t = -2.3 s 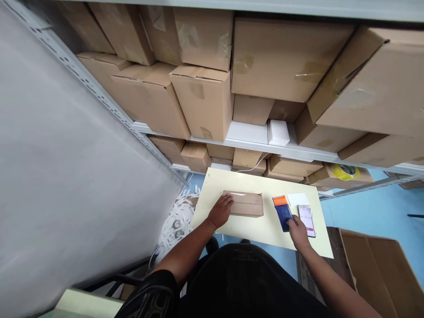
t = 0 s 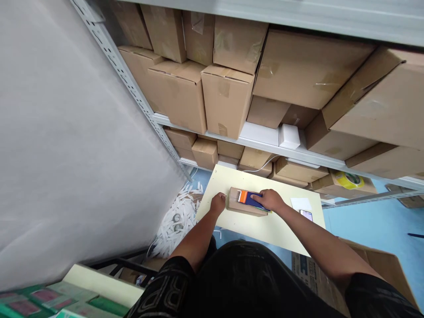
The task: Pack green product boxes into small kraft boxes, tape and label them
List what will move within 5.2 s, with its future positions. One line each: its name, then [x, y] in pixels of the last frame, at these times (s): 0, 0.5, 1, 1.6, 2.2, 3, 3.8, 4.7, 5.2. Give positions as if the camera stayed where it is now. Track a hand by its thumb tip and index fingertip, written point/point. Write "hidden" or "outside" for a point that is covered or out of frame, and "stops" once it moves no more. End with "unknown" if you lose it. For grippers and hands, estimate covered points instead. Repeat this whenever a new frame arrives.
small kraft box: [246, 204] [247, 203] [249, 202] [251, 199] [252, 199] hidden [253, 199] stops
orange and blue tape dispenser: [254, 200] [253, 198] [257, 198] [301, 204] [283, 208] [286, 215] [289, 217] [284, 220] [274, 233]
left hand: [224, 197]/[226, 198] [228, 201]/[227, 185] [237, 210]/[238, 187] stops
right hand: [250, 195]/[259, 201] [249, 194]/[258, 199] [252, 192]/[262, 199] [295, 198]/[304, 208] [274, 201]/[283, 209] [281, 220]/[283, 218] [268, 203]/[268, 208] [284, 227]/[283, 227] [274, 238]/[275, 242]

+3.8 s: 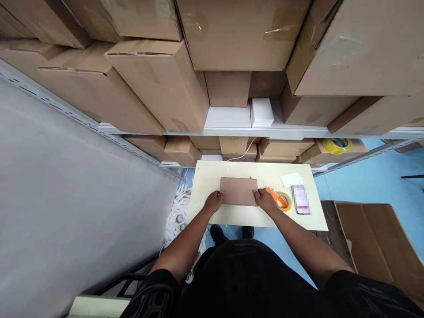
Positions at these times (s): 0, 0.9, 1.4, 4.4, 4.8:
orange and blue tape dispenser: [279, 200] [272, 207] [262, 224] [258, 228] [260, 203]
left hand: [222, 191]/[222, 196] [255, 198]/[257, 192] [253, 205]/[253, 208] [218, 212]/[230, 188] [235, 215]/[224, 193]
right hand: [256, 190]/[257, 195] [273, 214]/[273, 212] [264, 228]/[266, 232] [264, 218]/[256, 224] [263, 193]/[257, 199]

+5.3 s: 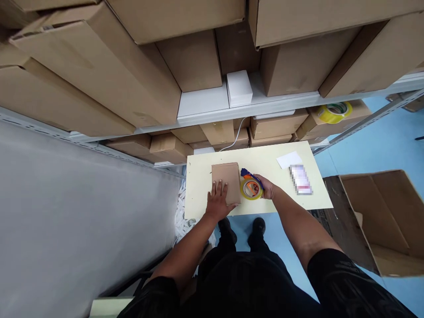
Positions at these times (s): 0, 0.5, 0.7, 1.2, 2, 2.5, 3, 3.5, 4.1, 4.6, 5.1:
small kraft box: [226, 184] [228, 182] [231, 181] [228, 178] [233, 177] [229, 176] [229, 175] [229, 178] [226, 175] stops
orange and blue tape dispenser: [252, 185] [254, 221] [253, 210] [258, 185] [256, 198] [254, 176] [258, 211] [253, 195] [254, 189] [251, 220] [233, 214]
left hand: [236, 203]/[226, 184] [240, 198]/[227, 181] [242, 200]/[230, 185] [230, 192]/[225, 175] [237, 195]/[229, 181] [232, 197]/[227, 176] [235, 194]/[226, 175] [239, 206]/[236, 189] [232, 190]/[224, 170] unknown
right hand: [252, 175]/[248, 183] [258, 209]/[250, 214] [258, 202]/[249, 204] [260, 175]/[256, 182] [263, 191]/[254, 192] [257, 168]/[251, 173] [263, 202]/[255, 206] [259, 188]/[250, 192] [259, 181]/[252, 186] [255, 207]/[249, 214] [230, 203]/[236, 213]

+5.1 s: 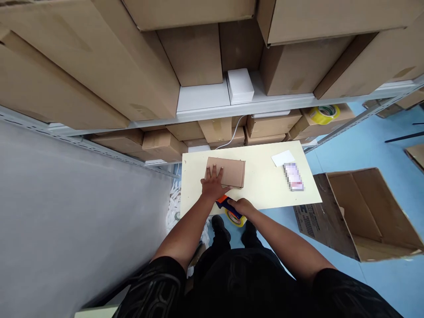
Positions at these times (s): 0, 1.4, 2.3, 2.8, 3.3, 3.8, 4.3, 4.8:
small kraft box: [225, 172] [229, 182] [228, 185] [230, 183] [229, 174] stops
orange and blue tape dispenser: [232, 211] [271, 186] [271, 186] [269, 185] [273, 182] stops
left hand: [231, 186]/[221, 168] [214, 199]/[212, 190] [196, 199]/[198, 196] [238, 177]/[242, 174] [281, 163]/[280, 160] [274, 158]/[275, 160] [274, 155]/[273, 156] [277, 161]/[276, 157]
right hand: [228, 200]/[234, 210] [248, 194]/[247, 187] [262, 204]/[262, 200] [274, 187]/[272, 186] [308, 175]/[303, 177] [313, 170]/[306, 172] [305, 163]/[300, 166] [287, 156]/[282, 149]

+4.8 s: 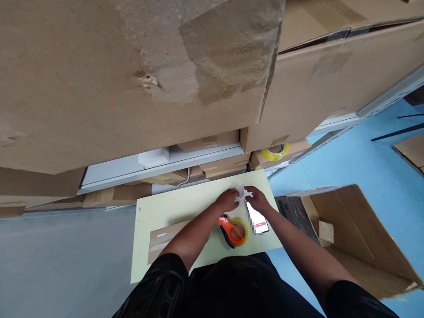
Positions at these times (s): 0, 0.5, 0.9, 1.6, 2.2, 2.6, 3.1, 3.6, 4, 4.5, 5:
white adhesive label: [242, 194] [234, 195] [234, 197] [229, 197] [223, 196] [225, 199] [221, 204] [200, 208] [179, 242] [145, 288] [136, 301]
left hand: [238, 203]/[239, 197] [232, 191]/[231, 196] [231, 197]/[229, 198] [226, 197]/[223, 200] [216, 193]/[217, 197] [216, 199]/[217, 203] [210, 205]/[210, 207] [191, 218]/[191, 225] [150, 279]/[158, 267] outside outside
right hand: [248, 197]/[243, 188] [240, 201]/[235, 195] [242, 199]/[239, 193] [239, 203]/[234, 196] [236, 201]/[230, 190] [237, 201]/[231, 190] [237, 202]/[231, 190] [211, 223]/[210, 205] [177, 255]/[177, 246] outside/[145, 300] outside/[133, 309]

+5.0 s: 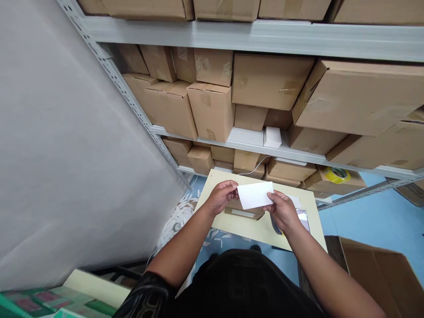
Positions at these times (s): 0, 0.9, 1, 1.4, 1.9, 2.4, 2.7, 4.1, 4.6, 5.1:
white adhesive label: [255, 195] [257, 196] [256, 196] [255, 197] [261, 185] [256, 187] [256, 190] [252, 201] [243, 199] [243, 188]
label backing paper: hidden hidden hidden hidden hidden hidden hidden hidden [214, 204] [172, 203]
left hand: [237, 185]/[236, 189] [240, 188]/[239, 193] [240, 188]/[239, 192] [239, 189]/[240, 193] [234, 183]/[233, 187] [257, 198]/[254, 197] [258, 199]/[254, 200] [246, 203]/[245, 205] [202, 206]/[202, 207] [164, 216]/[163, 217]
right hand: [266, 193]/[265, 192] [268, 193]/[266, 193] [267, 193]/[265, 193] [265, 193]/[264, 193] [275, 188]/[271, 183] [265, 197]/[259, 187] [264, 200]/[257, 190] [257, 196]/[257, 202] [257, 191]/[257, 196] [252, 191]/[252, 196]

